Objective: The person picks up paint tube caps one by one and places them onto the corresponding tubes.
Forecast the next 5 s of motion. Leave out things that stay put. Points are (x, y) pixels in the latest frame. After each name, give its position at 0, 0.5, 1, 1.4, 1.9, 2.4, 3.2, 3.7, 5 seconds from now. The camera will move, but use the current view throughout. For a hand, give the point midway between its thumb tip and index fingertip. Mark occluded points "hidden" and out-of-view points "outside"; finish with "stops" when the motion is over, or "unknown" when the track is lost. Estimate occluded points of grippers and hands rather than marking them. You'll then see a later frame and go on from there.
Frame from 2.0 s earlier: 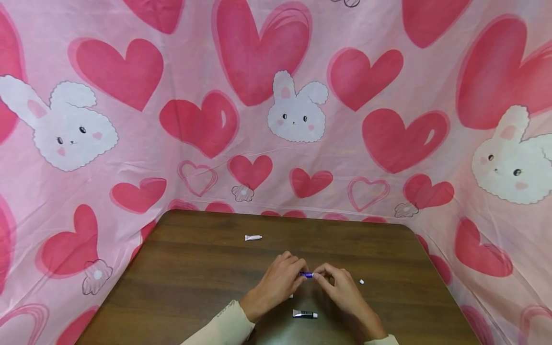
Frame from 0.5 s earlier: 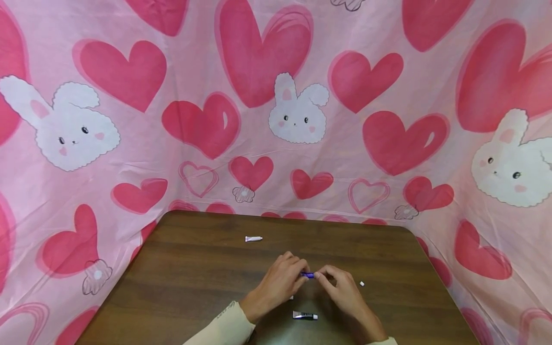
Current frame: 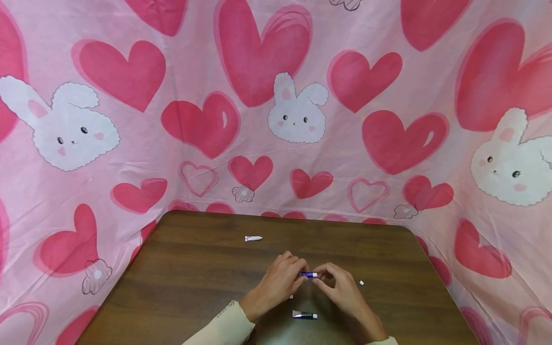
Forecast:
purple paint tube: (306, 274) (307, 275) (307, 276) (309, 276) (309, 277) (308, 280) (308, 283) (305, 284) (303, 286)
small white cap: (315, 275) (315, 275) (315, 277) (317, 277) (316, 279) (314, 282) (314, 285) (312, 286) (308, 288)
left hand: (308, 279) (309, 279) (309, 281) (310, 281) (309, 281) (308, 282) (307, 285) (305, 287) (301, 288)
right hand: (314, 280) (315, 281) (316, 282) (318, 283) (320, 281) (330, 277) (346, 279) (356, 280) (363, 286)

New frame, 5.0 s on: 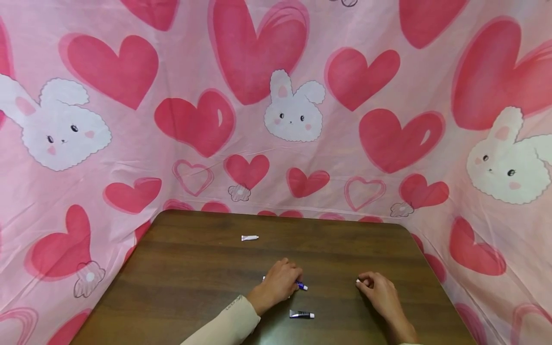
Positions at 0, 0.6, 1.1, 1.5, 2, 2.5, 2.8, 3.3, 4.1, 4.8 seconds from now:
small white cap: (358, 281) (358, 280) (356, 279) (354, 278) (348, 275) (342, 274) (340, 272) (332, 273) (324, 275) (321, 275)
left hand: (298, 288) (298, 289) (298, 283) (290, 279) (278, 268) (266, 261) (257, 255) (251, 248) (247, 239) (248, 239)
right hand: (360, 285) (360, 285) (358, 284) (356, 283) (350, 279) (343, 278) (340, 277) (332, 277) (324, 281) (320, 281)

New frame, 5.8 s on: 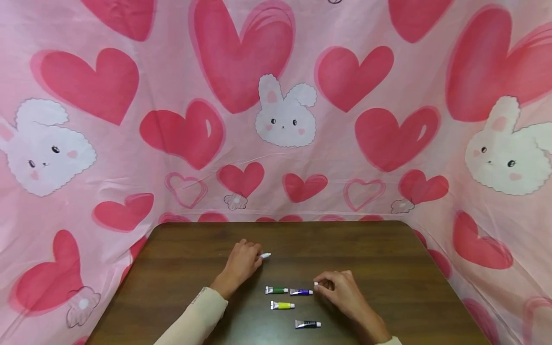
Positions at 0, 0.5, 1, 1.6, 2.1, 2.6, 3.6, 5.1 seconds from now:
small white cap: (317, 284) (313, 284) (309, 283) (306, 282) stops
white paint tube: (264, 256) (278, 264) (285, 272) (291, 277) (294, 281) (296, 283) stops
left hand: (259, 259) (274, 268) (280, 275) (286, 282) (288, 285) (290, 287) stops
right hand: (315, 289) (311, 290) (307, 289) (305, 288) (303, 288) (301, 288) (305, 288) (306, 287)

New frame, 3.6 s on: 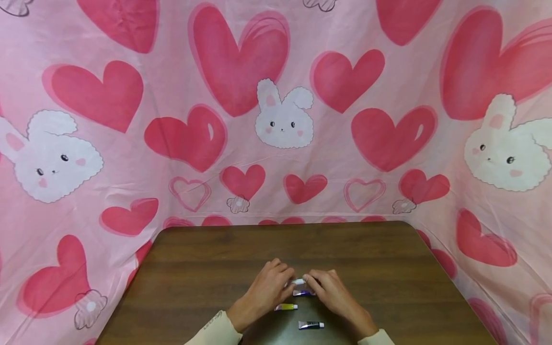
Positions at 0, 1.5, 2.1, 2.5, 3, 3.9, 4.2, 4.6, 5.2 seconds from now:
small white cap: (304, 281) (305, 282) (308, 280) (306, 281) (309, 280) (309, 281) (309, 280) (307, 277) (295, 273)
white paint tube: (298, 282) (299, 283) (300, 281) (300, 282) (301, 281) (302, 282) (302, 281) (299, 278) (289, 273)
left hand: (294, 287) (297, 287) (297, 286) (299, 287) (300, 287) (301, 287) (301, 286) (297, 282) (286, 277)
right hand: (307, 286) (308, 286) (306, 286) (309, 287) (308, 285) (309, 286) (309, 286) (312, 282) (324, 281)

